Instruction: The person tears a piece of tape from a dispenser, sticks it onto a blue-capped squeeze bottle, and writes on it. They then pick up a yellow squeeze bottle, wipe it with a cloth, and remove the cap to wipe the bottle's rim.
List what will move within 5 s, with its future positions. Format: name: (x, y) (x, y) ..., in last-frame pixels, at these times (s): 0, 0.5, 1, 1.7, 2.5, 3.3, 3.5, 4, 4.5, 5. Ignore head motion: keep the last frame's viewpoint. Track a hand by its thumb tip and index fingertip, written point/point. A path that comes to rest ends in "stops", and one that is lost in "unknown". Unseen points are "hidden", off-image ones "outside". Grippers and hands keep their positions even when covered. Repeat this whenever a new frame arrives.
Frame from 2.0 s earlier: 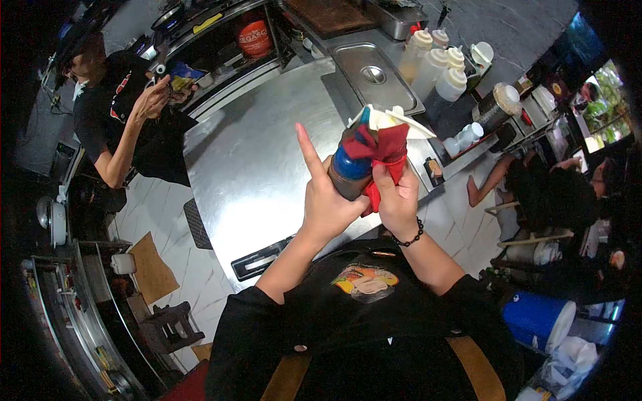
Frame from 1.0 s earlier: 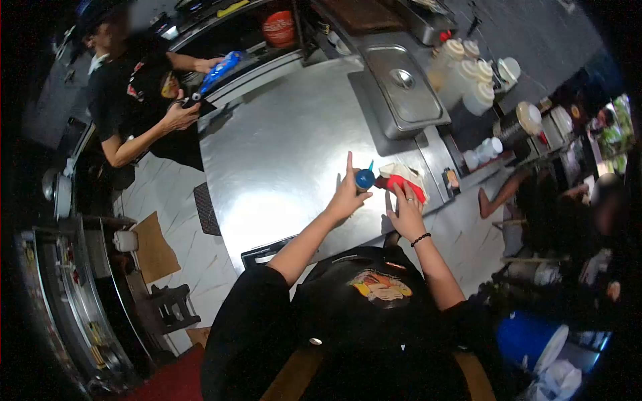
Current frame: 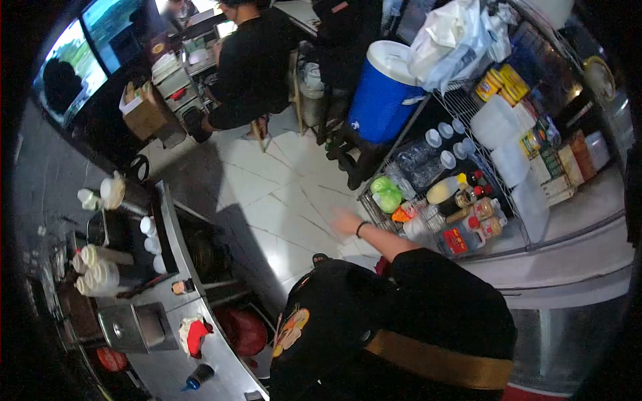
white paper label with red writing: hidden hidden hidden (397, 50) (398, 51) (364, 26) (321, 38) (200, 219) (207, 349) (204, 376)
left hand: (282, 310)/(279, 308) (280, 268)/(268, 274) (273, 182)/(265, 192) (349, 50)/(350, 50) (398, 49)/(398, 49) (359, 26)/(358, 26) (319, 40)/(317, 41) (205, 226)/(205, 232) (215, 352)/(217, 355) (210, 380)/(210, 382)
right hand: (331, 223)/(330, 207) (339, 182)/(337, 174) (321, 141)/(320, 136) (395, 49)/(402, 51) (398, 52)/(402, 53) (368, 28)/(369, 27) (330, 36)/(329, 36) (201, 205)/(196, 205) (199, 340)/(197, 340) (200, 369)/(197, 368)

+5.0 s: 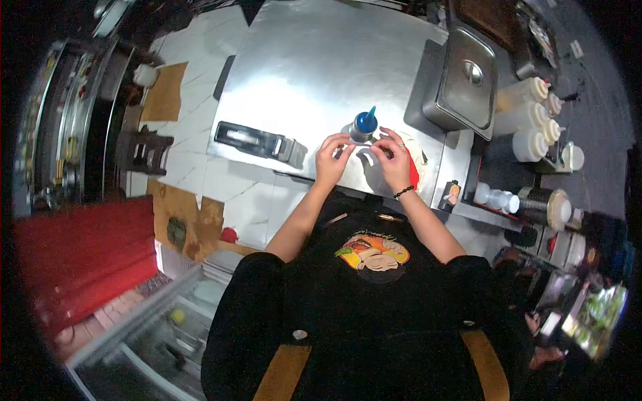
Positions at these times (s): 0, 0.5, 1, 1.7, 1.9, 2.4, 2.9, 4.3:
blue-capped squeeze bottle: (362, 127) (365, 127) (361, 99) (343, 91) (345, 107) (410, 160) (455, 212) (247, 206)
white paper label with red writing: (362, 144) (358, 135) (358, 97) (333, 81) (330, 98) (398, 164) (459, 230) (211, 223)
left hand: (352, 148)/(350, 144) (350, 130)/(348, 127) (353, 95)/(350, 72) (306, 69)/(316, 36) (306, 84)/(295, 44) (375, 151)/(360, 135) (452, 271)/(449, 220) (236, 247)/(189, 207)
right hand: (373, 149)/(376, 145) (369, 140)/(372, 139) (373, 102)/(379, 101) (362, 83)/(378, 70) (352, 100)/(358, 54) (415, 204)/(433, 97) (477, 268)/(479, 150) (214, 268)/(227, 144)

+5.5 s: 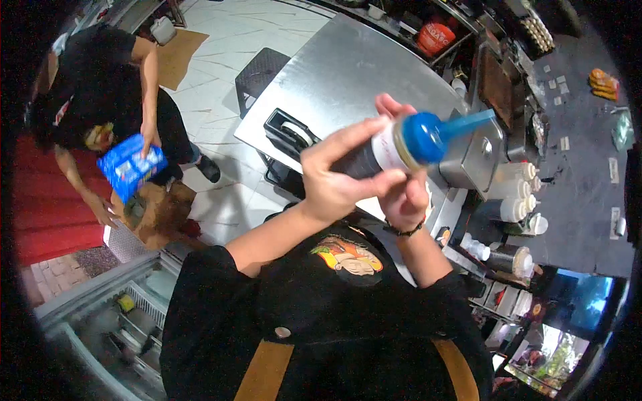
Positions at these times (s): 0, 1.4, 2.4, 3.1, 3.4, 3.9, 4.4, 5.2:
blue-capped squeeze bottle: (389, 148) (299, 86) (313, 115) (354, 123) (408, 136) (408, 130) (412, 138) (396, 149)
white paper label with red writing: (386, 148) (296, 95) (315, 127) (353, 126) (413, 135) (401, 126) (407, 135) (388, 153)
left hand: (396, 179)/(375, 123) (321, 100)/(271, 69) (338, 132)/(288, 100) (365, 141)/(341, 105) (413, 150)/(409, 114) (402, 143)/(390, 104) (414, 148)/(403, 120) (394, 164)/(382, 153)
right hand: (412, 186)/(406, 104) (353, 165)/(350, 165) (362, 175)/(342, 163) (420, 177)/(431, 157) (456, 177)/(500, 160) (413, 149)/(454, 134) (419, 157)/(444, 147) (402, 168)/(414, 166)

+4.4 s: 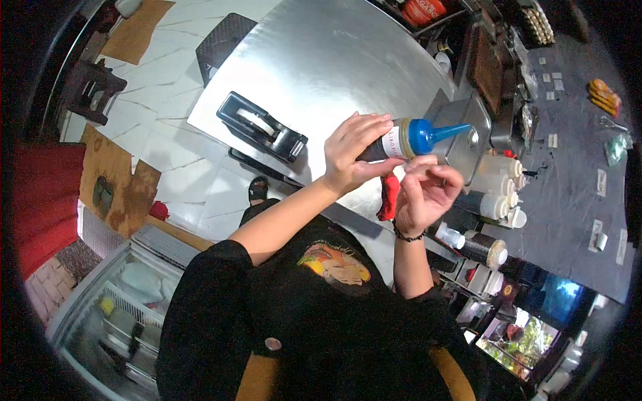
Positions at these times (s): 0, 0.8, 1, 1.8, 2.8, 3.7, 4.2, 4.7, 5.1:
blue-capped squeeze bottle: (396, 140) (373, 135) (380, 137) stops
white paper label with red writing: (392, 142) (364, 142) (364, 146) (452, 192) (453, 211) (456, 245) (455, 245) (456, 241) (456, 237)
piece of clear tape: (406, 170) hidden hidden hidden hidden (459, 250) (461, 249) (462, 245) (462, 242)
left hand: (398, 157)/(390, 124) (369, 154)/(356, 143) (365, 157)/(361, 152) (435, 207)/(441, 193) (445, 229)/(453, 218) (444, 251)/(451, 187) (442, 250)/(447, 186) (445, 247)/(449, 183) (445, 243)/(448, 178)
right hand: (405, 177)/(439, 169) (379, 163)/(393, 161) (380, 171)/(395, 168) (452, 235)/(461, 241) (449, 248)/(468, 233) (466, 249)/(463, 244) (466, 249)/(469, 241) (466, 241)/(472, 231) (465, 236)/(473, 227)

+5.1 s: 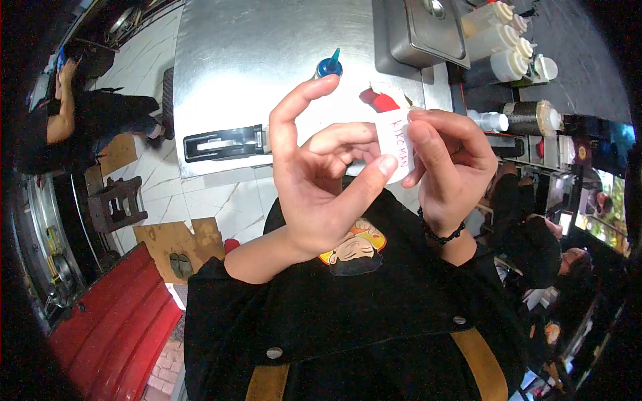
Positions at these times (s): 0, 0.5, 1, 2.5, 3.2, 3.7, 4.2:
white paper label with red writing: (395, 145) (391, 140) (378, 129) (354, 134) (340, 93) (337, 83) (334, 83)
left hand: (384, 161)/(318, 82) (384, 157)/(318, 73) (390, 149)/(331, 70) (333, 134)/(327, 124) (319, 94)/(317, 89) (323, 79)/(321, 73) (321, 77)/(319, 73)
right hand: (413, 135)/(418, 115) (405, 132)/(411, 111) (392, 133)/(413, 95) (378, 138)/(379, 130) (359, 99)/(359, 92) (358, 86)/(358, 81) (356, 81)/(355, 75)

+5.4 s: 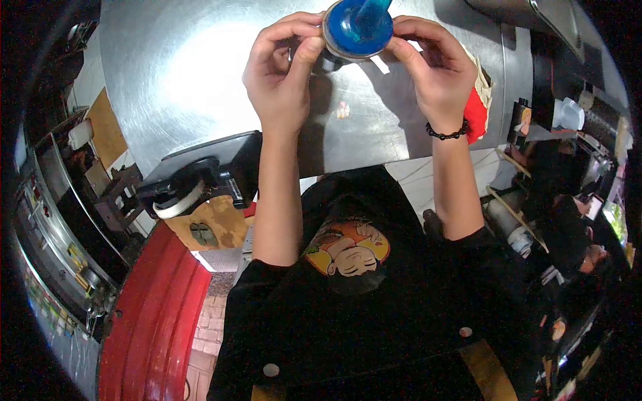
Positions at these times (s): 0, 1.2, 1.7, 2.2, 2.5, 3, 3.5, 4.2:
blue-capped squeeze bottle: (353, 33) (348, 34) (348, 34) (338, 43) (339, 43) (319, 44) (308, 48) (262, 96)
white paper label with red writing: (349, 60) (334, 60) (341, 66) (330, 69) (329, 67) (307, 66) (299, 65) (272, 103)
left hand: (320, 40)/(307, 26) (343, 61)/(307, 21) (333, 52)/(304, 18) (302, 47)/(291, 36) (300, 43)/(285, 31) (304, 32)/(295, 23) (296, 14)/outside (307, 258)/(301, 231)
right hand: (387, 43)/(396, 30) (372, 67)/(392, 28) (372, 55)/(378, 14) (353, 68)/(387, 9) (332, 61)/(372, 3) (323, 54)/(357, 7) (320, 61)/(365, 10) (303, 189)/(304, 158)

